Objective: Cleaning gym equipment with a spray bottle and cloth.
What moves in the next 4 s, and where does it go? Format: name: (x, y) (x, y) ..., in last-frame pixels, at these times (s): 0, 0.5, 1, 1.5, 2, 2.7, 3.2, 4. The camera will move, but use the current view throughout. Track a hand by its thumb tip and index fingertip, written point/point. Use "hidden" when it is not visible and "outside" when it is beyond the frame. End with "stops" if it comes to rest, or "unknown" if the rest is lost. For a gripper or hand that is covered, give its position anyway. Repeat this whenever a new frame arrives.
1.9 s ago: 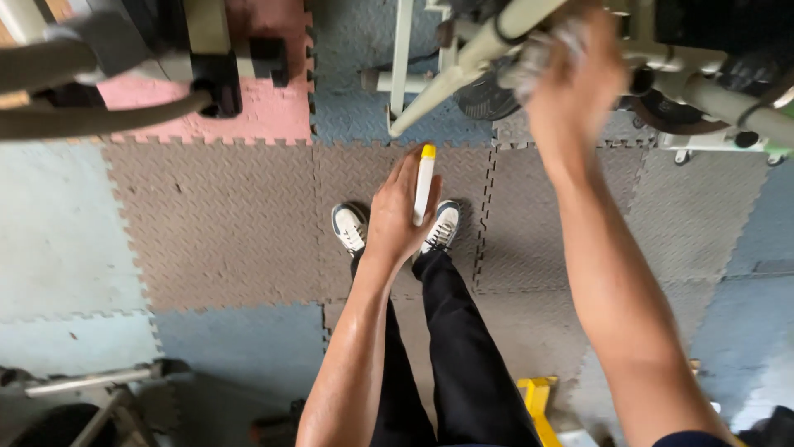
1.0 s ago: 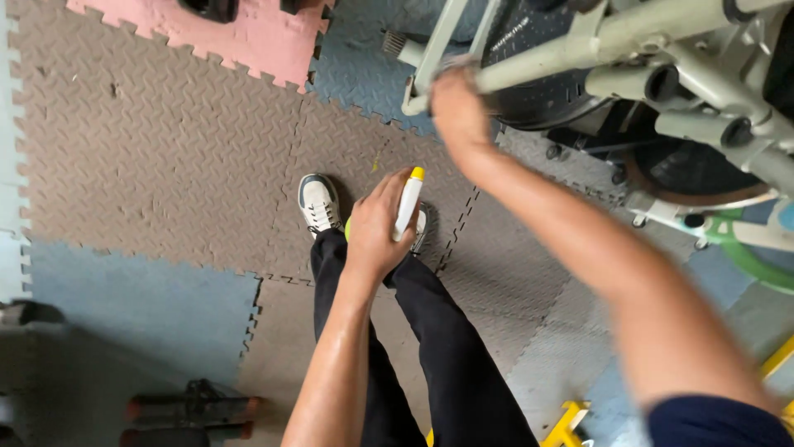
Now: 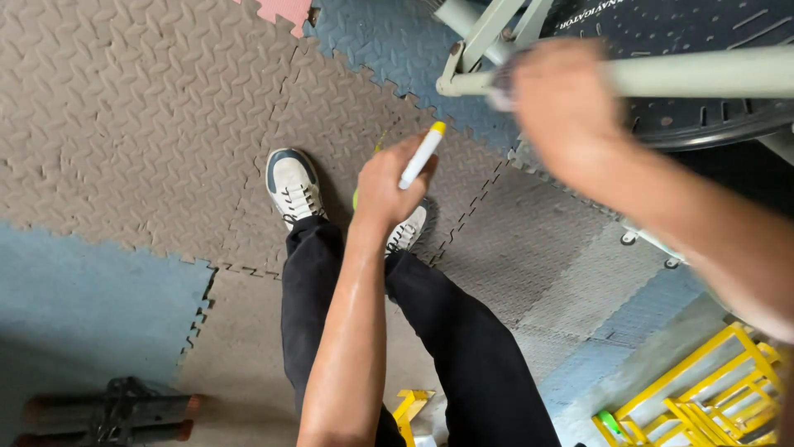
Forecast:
spray bottle with yellow nozzle: (407, 174) (407, 168) (437, 207) outside hidden hidden hidden hidden
gray-brown cleaning cloth: (509, 81) (482, 81) (570, 77) outside outside hidden hidden hidden
left hand: (428, 166)/(431, 136) (431, 157)/(434, 126) (459, 197)/(462, 156) outside unknown
right hand: (549, 90)/(556, 95) (514, 82)/(545, 74) (624, 93)/(638, 45) outside outside unknown

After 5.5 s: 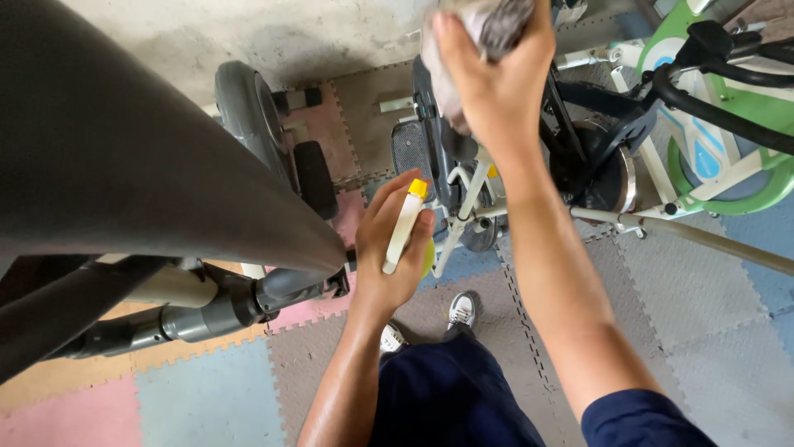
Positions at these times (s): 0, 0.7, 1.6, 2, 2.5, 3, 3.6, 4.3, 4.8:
spray bottle with yellow nozzle: (404, 236) (409, 228) (421, 262) (427, 265) (441, 276) (455, 318) (406, 296) (470, 240) (510, 215)
gray-brown cleaning cloth: (474, 47) (469, 98) (489, 149) (503, 175) (516, 239) (539, 330) (469, 295) (523, 274) (548, 252)
beige elliptical handle with black foam grip: (486, 50) (468, 81) (493, 139) (510, 164) (533, 233) (538, 311) (516, 310) stops
left hand: (429, 210)/(422, 188) (432, 207)/(426, 187) (444, 242)/(437, 226) (449, 246)/(443, 230) (462, 261)/(455, 242) (473, 300)/(466, 281) (428, 286)/(430, 269) (484, 241)/(496, 224) (520, 222)/(544, 205)
right hand: (444, 20)/(465, 11) (438, 106)/(466, 71) (461, 157)/(486, 124) (471, 186)/(507, 148) (494, 248)/(514, 219) (495, 320)/(515, 296) (468, 299)/(468, 294) (513, 282)/(514, 271) (539, 247)/(541, 237)

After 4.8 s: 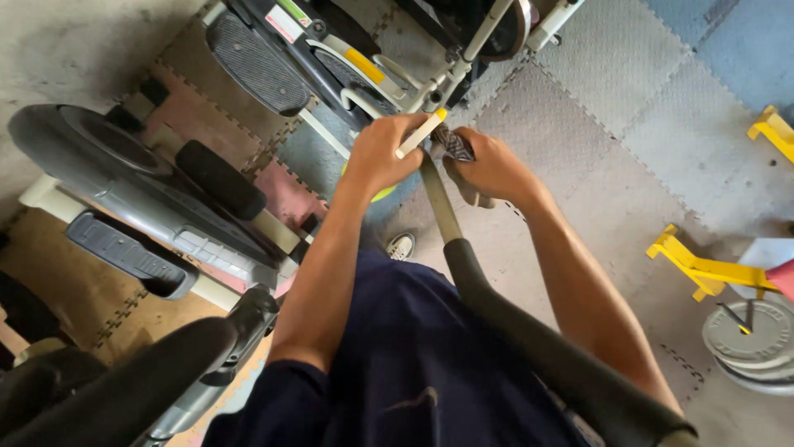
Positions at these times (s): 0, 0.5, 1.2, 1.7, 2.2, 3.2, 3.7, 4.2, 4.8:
spray bottle with yellow nozzle: (402, 149) (409, 107) (437, 66) (472, 51) (469, 60) (423, 75) outside (358, 58) (358, 35)
gray-brown cleaning cloth: (462, 161) (454, 122) (479, 91) (499, 91) (498, 109) (444, 153) (339, 57) (325, 191) (435, 138)
beige elliptical handle with black foam grip: (462, 258) (462, 258) (462, 258) (462, 258) (462, 258) (447, 236) (418, 56) (418, 56) (430, 111)
left hand: (415, 152)/(430, 117) (435, 114)/(459, 79) (450, 77)/(475, 51) (482, 66)/(506, 46) (482, 80)/(503, 71) (435, 98)/(461, 93) (346, 9)/(369, 14) (358, 80)/(382, 91) (363, 58)/(383, 64)
right hand: (450, 163)/(448, 148) (459, 104)/(465, 93) (461, 93)/(477, 85) (484, 88)/(502, 82) (485, 124)/(505, 118) (406, 192)/(422, 196) (343, 91)/(375, 99) (322, 189)/(341, 196) (415, 140)/(438, 141)

